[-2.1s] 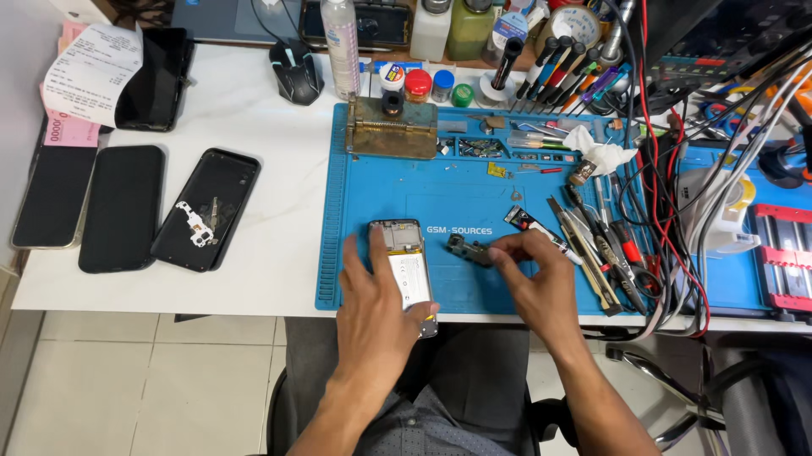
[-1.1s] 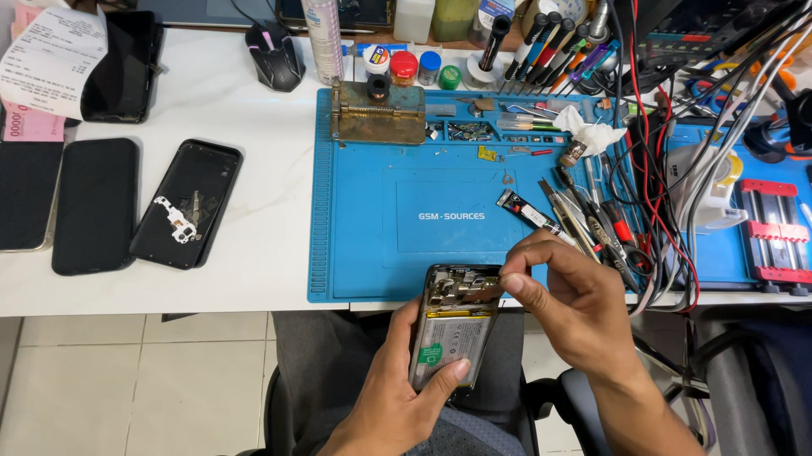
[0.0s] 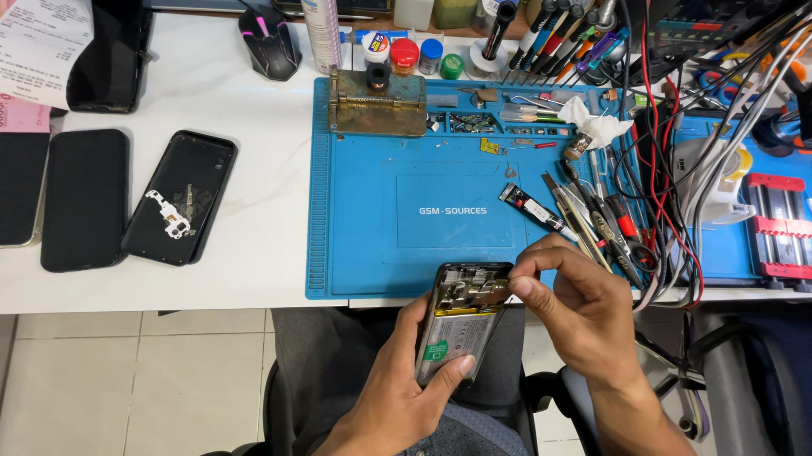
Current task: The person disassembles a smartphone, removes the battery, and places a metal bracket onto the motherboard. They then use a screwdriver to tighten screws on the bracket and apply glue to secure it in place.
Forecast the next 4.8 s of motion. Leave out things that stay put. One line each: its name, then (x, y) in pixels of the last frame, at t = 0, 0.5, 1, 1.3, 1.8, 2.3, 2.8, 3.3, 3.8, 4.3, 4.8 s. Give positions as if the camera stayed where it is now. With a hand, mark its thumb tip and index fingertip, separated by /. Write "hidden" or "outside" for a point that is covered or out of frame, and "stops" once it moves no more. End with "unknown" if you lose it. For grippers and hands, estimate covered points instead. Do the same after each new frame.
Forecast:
opened smartphone body with battery: (461, 327) (458, 327) (462, 327) (467, 329) (467, 329) (469, 326) (472, 329) (474, 333) (479, 335) (473, 341) (466, 352)
phone motherboard: (473, 290) (461, 301) (468, 301) (472, 301) (472, 301) (475, 309) (477, 312) (480, 309) (482, 315) (474, 315) (467, 315)
left hand: (468, 357)/(444, 290) (428, 329)/(432, 295) (433, 331)/(436, 298) (443, 335)/(433, 289) (445, 333)/(441, 289) (442, 334)/(443, 304) (446, 335)/(445, 299) (444, 327)/(452, 300) (451, 337)/(451, 307) (444, 338)/(446, 311) (440, 338)/(439, 323)
right hand: (514, 281)/(513, 279) (496, 288)/(501, 286) (504, 286)/(510, 284) (509, 289)/(515, 287) (506, 292)/(515, 291) (511, 295)/(527, 292) (513, 297)/(533, 296) (514, 298)/(528, 291) (512, 303)/(526, 291) (507, 302)/(529, 286) (490, 320)/(495, 315)

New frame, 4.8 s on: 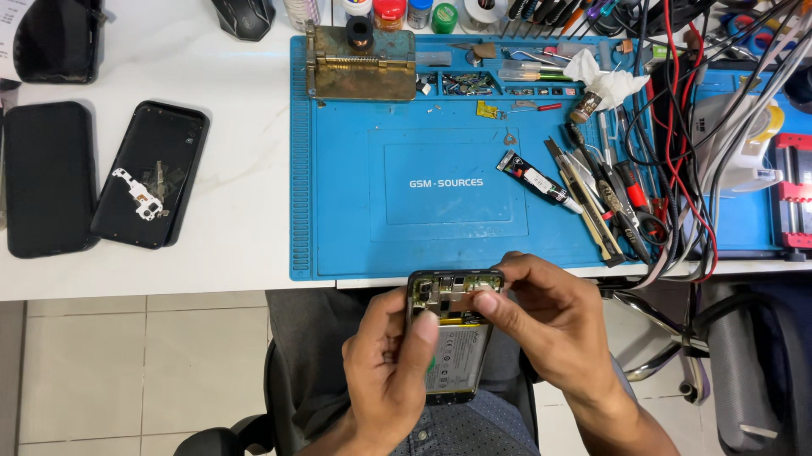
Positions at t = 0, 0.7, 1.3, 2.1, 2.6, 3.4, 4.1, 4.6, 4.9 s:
opened smartphone body with battery: (454, 334) (463, 350) (459, 354) (441, 354) (426, 360) (431, 363) (439, 365) stops
phone motherboard: (455, 295) (465, 311) (461, 312) (443, 324) (428, 324) (433, 327) (442, 363) stops
left hand: (427, 321)/(427, 303) (421, 318)/(430, 287) (448, 330)/(434, 289) (435, 339)/(408, 298) (417, 341)/(389, 296) (423, 340)/(399, 297) (437, 371)/(415, 334) stops
right hand: (480, 300)/(486, 295) (487, 314)/(492, 304) (492, 319)/(497, 304) (470, 341)/(466, 328) (493, 342)/(486, 304) (485, 348)/(482, 317) (488, 364)/(493, 352) (486, 359)/(493, 343) (484, 356)/(492, 341)

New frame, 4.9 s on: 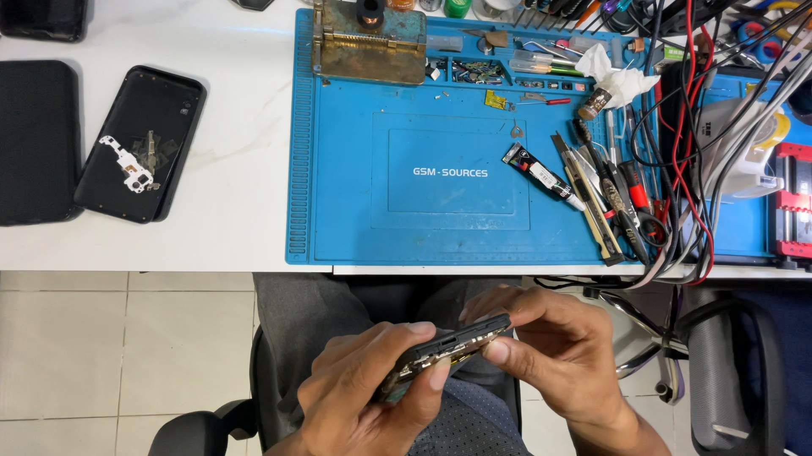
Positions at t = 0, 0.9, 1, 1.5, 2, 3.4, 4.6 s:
opened smartphone body with battery: (447, 351) (444, 349) (446, 350) (463, 336) (459, 345) (428, 335) (437, 327)
phone motherboard: (450, 350) (448, 347) (450, 347) (469, 309) (463, 320) (428, 298) (442, 309)
left hand: (442, 359)/(418, 324) (440, 357)/(418, 324) (442, 360)/(421, 325) (447, 352)/(413, 265) (431, 349)/(402, 271) (411, 321)/(404, 274) (431, 340)/(410, 296)
right hand: (490, 349)/(498, 334) (487, 343)/(494, 328) (489, 343)/(495, 330) (508, 314)/(519, 305) (502, 329)/(516, 317) (486, 320)/(478, 284) (475, 308)/(479, 285)

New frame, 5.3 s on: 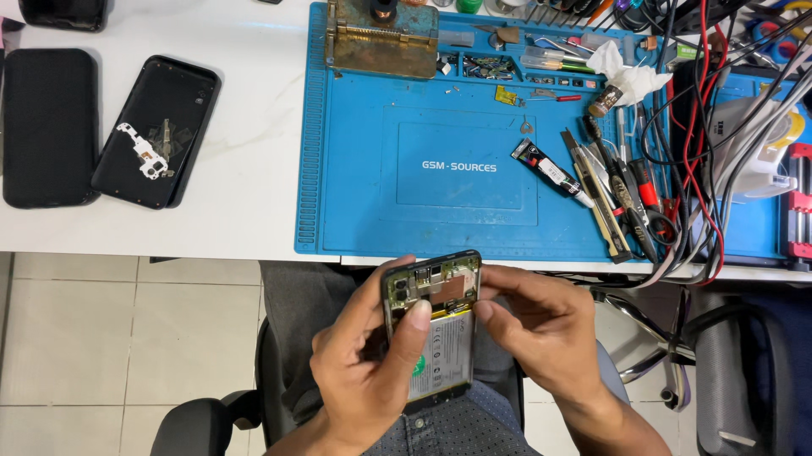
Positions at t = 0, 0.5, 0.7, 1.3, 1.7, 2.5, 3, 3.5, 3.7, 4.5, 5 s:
opened smartphone body with battery: (433, 331) (425, 330) (427, 329) (441, 333) (442, 332) (451, 339) (459, 336) (438, 336) (422, 329) (438, 338) (396, 291)
phone motherboard: (431, 286) (423, 277) (427, 279) (445, 293) (447, 294) (459, 301) (466, 311) (444, 292) (422, 280) (443, 306) (382, 249)
left hand: (420, 310)/(407, 263) (410, 299)/(398, 251) (413, 304)/(403, 255) (434, 312)/(424, 267) (435, 316)/(423, 271) (447, 318)/(438, 280) (459, 321)/(452, 290) (433, 304)/(423, 273) (410, 292)/(402, 260) (435, 323)/(417, 292) (374, 270)/(355, 246)
right hand: (480, 305)/(475, 274) (474, 312)/(461, 282) (475, 312)/(462, 283) (489, 300)/(483, 296) (492, 304)/(485, 299) (484, 306)/(485, 294) (486, 293)/(494, 300) (478, 296)/(474, 257) (460, 316)/(460, 280) (455, 322)/(462, 317) (430, 316)/(441, 255)

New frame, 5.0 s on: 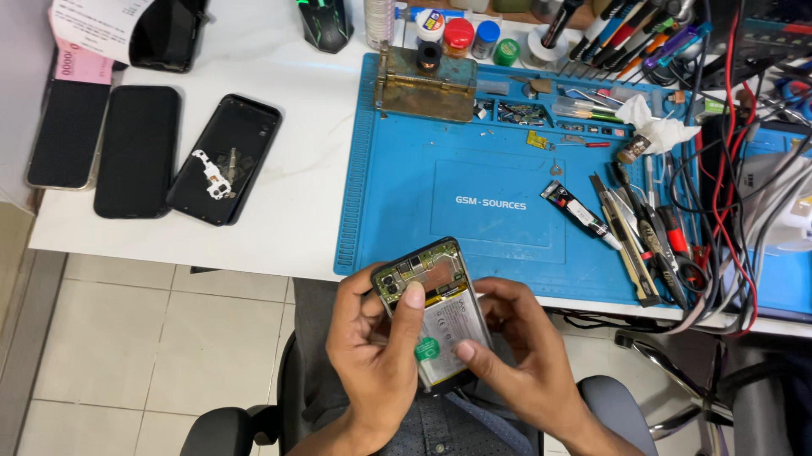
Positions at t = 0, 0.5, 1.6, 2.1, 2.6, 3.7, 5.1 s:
opened smartphone body with battery: (431, 317) (475, 308) (474, 315) (479, 346) (466, 390) (453, 235) (487, 250)
phone motherboard: (420, 276) (458, 277) (459, 283) (451, 312) (426, 371) (423, 228) (443, 238)
dark phone back cover: (223, 160) (223, 160) (223, 160) (223, 160) (223, 160) (228, 163) (389, 214)
black phone case with camera cutout: (228, 162) (228, 162) (228, 162) (228, 162) (228, 162) (234, 165) (272, 191)
left hand: (414, 295)/(397, 272) (436, 319)/(427, 269) (426, 309)/(425, 276) (438, 365)/(412, 259) (428, 365)/(430, 349) (235, 220)/(156, 172) (359, 245)/(360, 210)
right hand: (461, 344)/(473, 286) (452, 356)/(461, 286) (452, 358)/(463, 291) (477, 403)/(458, 309) (499, 442)/(439, 358) (454, 273)/(445, 216) (445, 265)/(441, 235)

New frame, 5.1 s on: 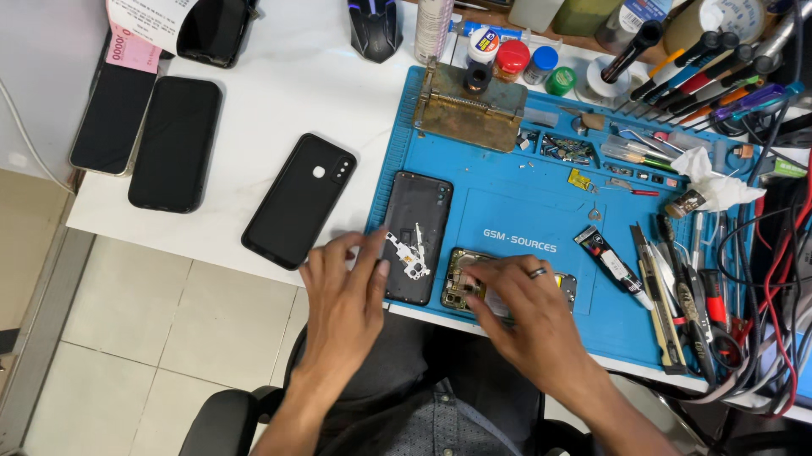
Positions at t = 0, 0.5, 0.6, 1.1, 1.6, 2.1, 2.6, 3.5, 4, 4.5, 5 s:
silver metal bracket: (409, 256) (406, 263) (407, 262) (411, 264) (416, 272) (422, 282) (495, 282) (456, 284) stops
left hand: (382, 267)/(387, 232) (384, 247)/(393, 242) (380, 246)/(391, 246) (412, 267)/(416, 251) (414, 268)/(416, 258) (410, 271)/(416, 262) (425, 303)/(430, 290) (441, 300)/(487, 253) (445, 300)/(477, 254) (450, 309)/(451, 275) (449, 307)/(449, 277)
right hand: (466, 299)/(466, 269) (419, 283)/(418, 256) (419, 279)/(419, 256) (426, 271)/(428, 270) (430, 288)/(433, 288) (444, 308)/(445, 302) (501, 298)/(505, 299) (513, 312)/(508, 300) stops

